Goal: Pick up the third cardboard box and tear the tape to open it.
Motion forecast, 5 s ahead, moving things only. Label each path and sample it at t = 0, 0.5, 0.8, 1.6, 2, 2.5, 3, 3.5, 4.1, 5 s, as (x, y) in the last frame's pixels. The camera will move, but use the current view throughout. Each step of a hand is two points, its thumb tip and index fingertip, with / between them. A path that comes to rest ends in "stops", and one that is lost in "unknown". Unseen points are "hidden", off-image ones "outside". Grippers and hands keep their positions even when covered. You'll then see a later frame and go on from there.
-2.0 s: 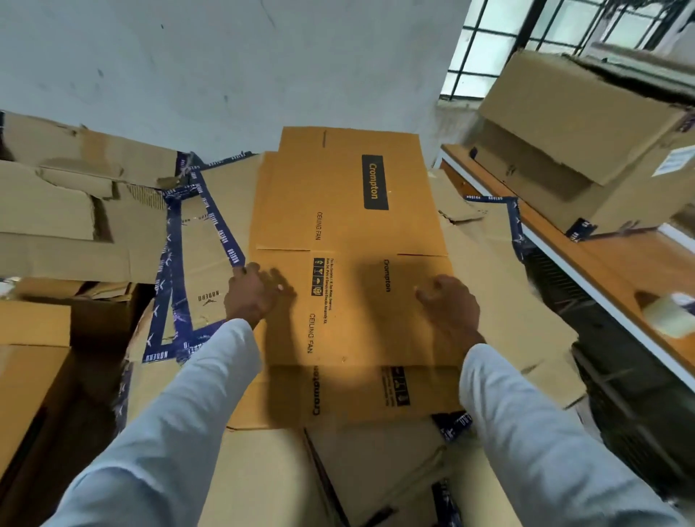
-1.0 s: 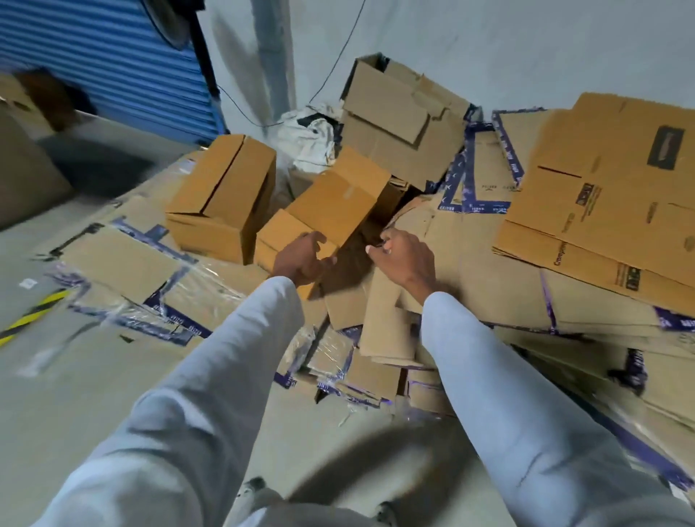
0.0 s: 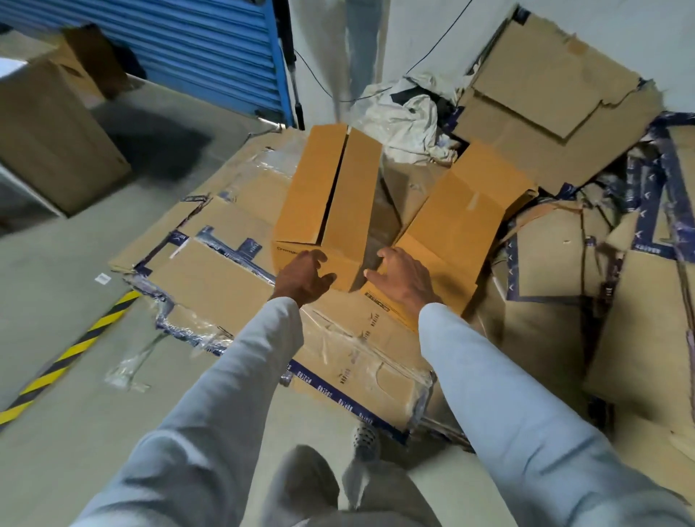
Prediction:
orange Crompton cardboard box: (328, 204) (332, 194) (338, 193) (346, 233) (364, 274) (465, 457) outside outside outside outside
left hand: (335, 276)/(324, 261) (304, 246)/(281, 217) (294, 246)/(282, 217) (270, 179)/(267, 190) (256, 166)/(253, 167) (396, 408)/(384, 371) outside outside outside outside
right hand: (365, 271)/(378, 255) (320, 248)/(352, 226) (329, 252)/(355, 238) (389, 227)/(379, 239) (433, 331)/(408, 341) outside outside outside outside outside

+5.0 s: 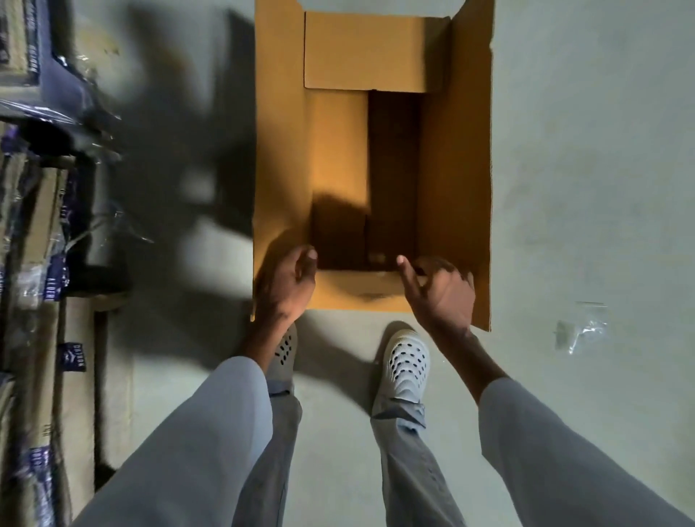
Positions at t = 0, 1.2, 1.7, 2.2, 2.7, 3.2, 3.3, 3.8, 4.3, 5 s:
orange Crompton cardboard box: (371, 163) (372, 201) (381, 191) (378, 188) (422, 167) (422, 100) (426, 92) (348, 140) (351, 144) (414, 135)
left hand: (313, 253)/(311, 253) (337, 117)/(349, 53) (336, 68)/outside (301, 140)/(276, 70) (313, 163)/(301, 167) (234, 181)/(241, 207) (169, 186)/(216, 192) (269, 226)/(285, 231) (312, 185)/(311, 207) (395, 256)/(355, 208)
right hand: (401, 256)/(410, 272) (409, 219)/(425, 208) (405, 252)/(429, 232) (387, 247)/(412, 215) (303, 320)/(339, 250) (359, 202)/(377, 194) (395, 170)/(394, 169) (421, 229)/(411, 236) (450, 239)/(434, 244) (488, 219)/(481, 217)

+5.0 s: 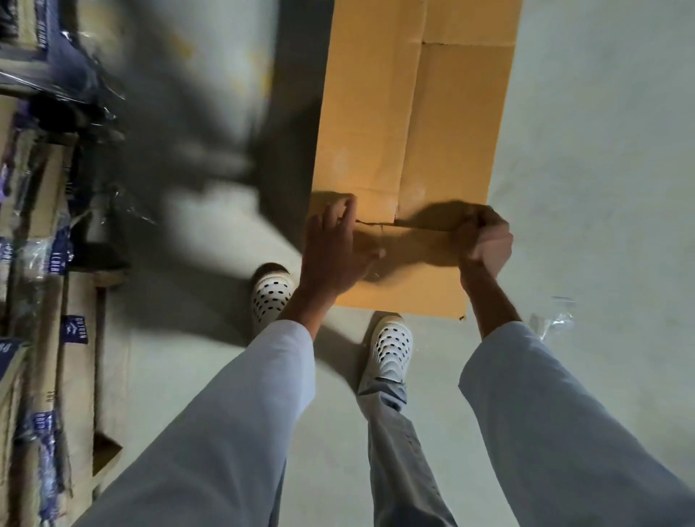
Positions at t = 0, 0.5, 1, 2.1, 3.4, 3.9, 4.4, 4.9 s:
orange Crompton cardboard box: (410, 136) (418, 150) (417, 154) (426, 158) (446, 146) stops
strip of clear packing tape: (406, 136) (406, 136) (406, 136) (424, 209) (476, 107) (522, 35) outside outside
left hand: (389, 246)/(354, 201) (386, 258)/(383, 224) (393, 241)/(396, 230) (417, 241)/(406, 225) (513, 149)/(510, 148) outside outside outside
right hand: (472, 217)/(466, 215) (434, 246)/(445, 226) (433, 234)/(427, 224) (439, 244)/(438, 237) (520, 90)/(495, 131) outside/(500, 5) outside outside

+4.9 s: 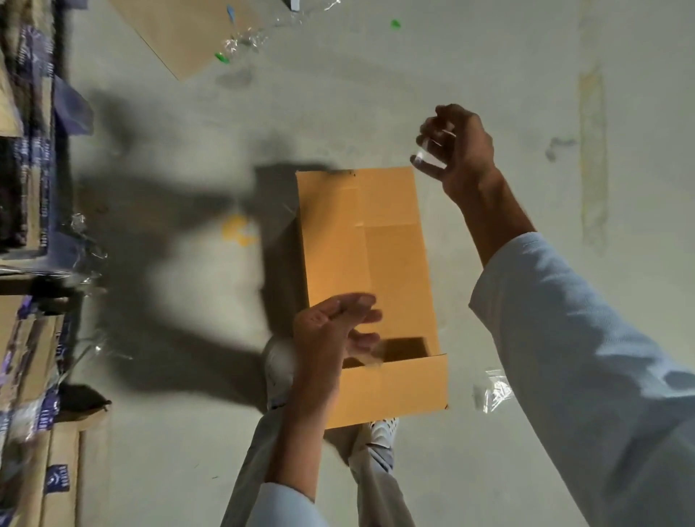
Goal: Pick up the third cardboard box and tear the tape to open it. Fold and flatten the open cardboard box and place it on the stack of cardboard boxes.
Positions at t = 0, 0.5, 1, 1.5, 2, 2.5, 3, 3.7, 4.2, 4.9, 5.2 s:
strip of clear packing tape: (424, 158) (460, 204) outside (648, 396) (614, 385) (643, 396) (641, 416) (649, 414) (642, 413) (655, 409) (632, 394)
left hand: (374, 303)/(373, 300) (362, 351)/(361, 354) (466, 370)/(452, 353) (490, 383)/(481, 352) (519, 403)/(514, 381) (530, 424)/(521, 403) (517, 424)/(508, 404) (539, 415)/(530, 398) (533, 423)/(523, 403) (536, 424)/(529, 402) (539, 429)/(531, 407)
right hand: (435, 118)/(432, 125) (497, 190)/(501, 182) outside (636, 402)/(645, 392) (600, 390)/(601, 391) (632, 419)/(642, 400) (629, 425)/(642, 418) (641, 412)/(647, 417) (636, 417)/(636, 408) (664, 415)/(650, 407) (632, 393)/(635, 391)

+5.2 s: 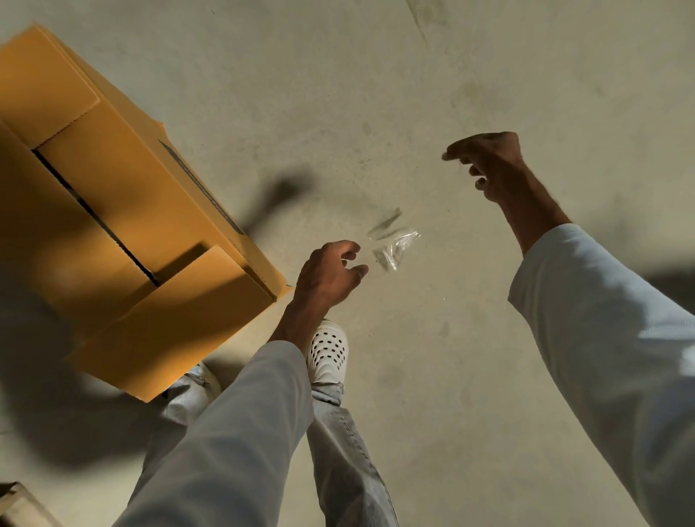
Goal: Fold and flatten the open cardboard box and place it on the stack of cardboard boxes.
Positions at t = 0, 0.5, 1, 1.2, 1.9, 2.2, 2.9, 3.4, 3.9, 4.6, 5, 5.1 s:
strip of clear packing tape: (443, 161) (423, 175) (429, 150) (421, 158) (393, 187) (411, 180) (416, 188) (452, 154) (460, 175) (412, 198) hidden hidden
left hand: (365, 264)/(356, 245) (366, 262)/(357, 242) (364, 261)/(355, 241) (362, 259)/(353, 239) (393, 201)/(376, 188) (396, 180)/(386, 175) (396, 185)/(404, 182) (391, 180)/(389, 159) (383, 193)/(381, 178) (381, 203)/(378, 191) (389, 186)/(396, 188) (402, 183)/(391, 179)
right hand: (444, 160)/(448, 155) (428, 176)/(427, 153) (435, 152)/(434, 138) (468, 131)/(464, 139) (409, 122)/(401, 141) (430, 134)/(416, 155) (435, 166)/(429, 156) (466, 143)/(454, 139) (476, 125)/(468, 123) (423, 182)/(427, 166) (469, 137)/(461, 132) (485, 133)/(483, 122)

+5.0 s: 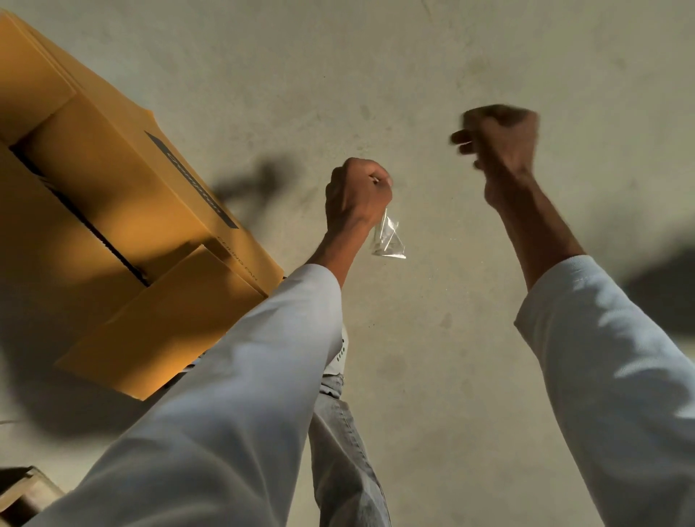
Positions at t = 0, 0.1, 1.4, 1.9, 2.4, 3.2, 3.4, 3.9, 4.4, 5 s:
orange Crompton cardboard box: (115, 215) (115, 215) (115, 215) (115, 215) (115, 215) (115, 215) (115, 215) (170, 250) (159, 243) (134, 231)
strip of clear packing tape: hidden hidden (418, 203) (410, 213) (360, 209) hidden hidden hidden hidden hidden
left hand: (382, 181)/(390, 183) (397, 177)/(386, 172) (405, 192)/(409, 192) (390, 191)/(395, 183) (313, 196)/(322, 191) (115, 314)/(119, 342) (148, 352)/(125, 347) (186, 330)/(87, 331) (80, 390)/(72, 366) (90, 421)/(109, 401)
right hand: (468, 126)/(459, 121) (485, 121)/(484, 108) (437, 187)/(438, 176) (411, 188)/(409, 186) (357, 200)/(354, 202) (160, 296)/(191, 274) (196, 366)/(208, 326) (187, 375)/(212, 329) (193, 344)/(206, 277) (198, 279)/(229, 269)

